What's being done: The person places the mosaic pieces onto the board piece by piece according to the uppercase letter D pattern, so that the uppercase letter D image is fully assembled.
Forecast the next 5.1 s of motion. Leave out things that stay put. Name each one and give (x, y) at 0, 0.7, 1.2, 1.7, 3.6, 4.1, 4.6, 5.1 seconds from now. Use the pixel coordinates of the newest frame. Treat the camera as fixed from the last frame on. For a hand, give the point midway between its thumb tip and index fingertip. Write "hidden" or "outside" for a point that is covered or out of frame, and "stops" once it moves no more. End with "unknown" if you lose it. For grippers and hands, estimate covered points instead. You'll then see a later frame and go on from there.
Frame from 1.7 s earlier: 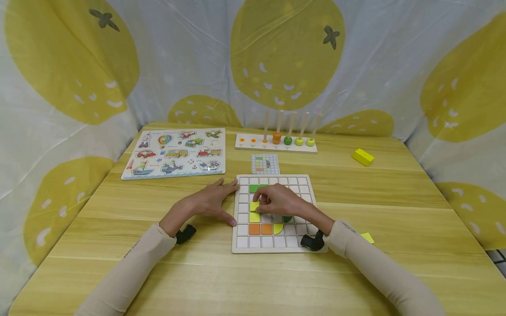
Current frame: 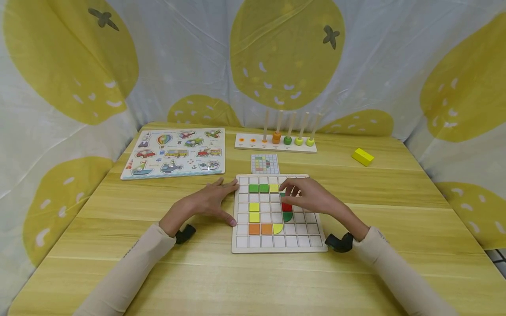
yellow square mosaic tile: (367, 238) (367, 238) (367, 238) (367, 238) (364, 225) (339, 203) (312, 194) (294, 193)
right hand: (276, 197) (331, 203) (353, 216) (360, 226) (358, 227) (335, 206) (308, 198) (289, 196)

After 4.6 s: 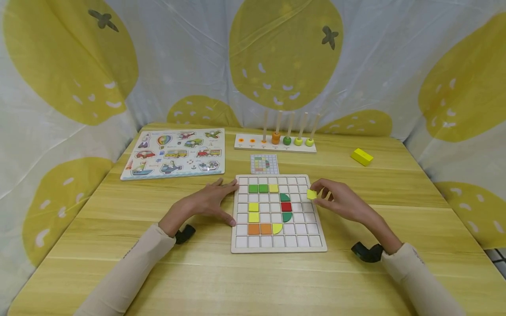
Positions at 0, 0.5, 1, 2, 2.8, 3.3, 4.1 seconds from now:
yellow square mosaic tile: (311, 194) (293, 193) (275, 193) (257, 197) (254, 198) (253, 198) hidden
right hand: (307, 198) (288, 196) (271, 196) (252, 198) (249, 200) (248, 199) unknown

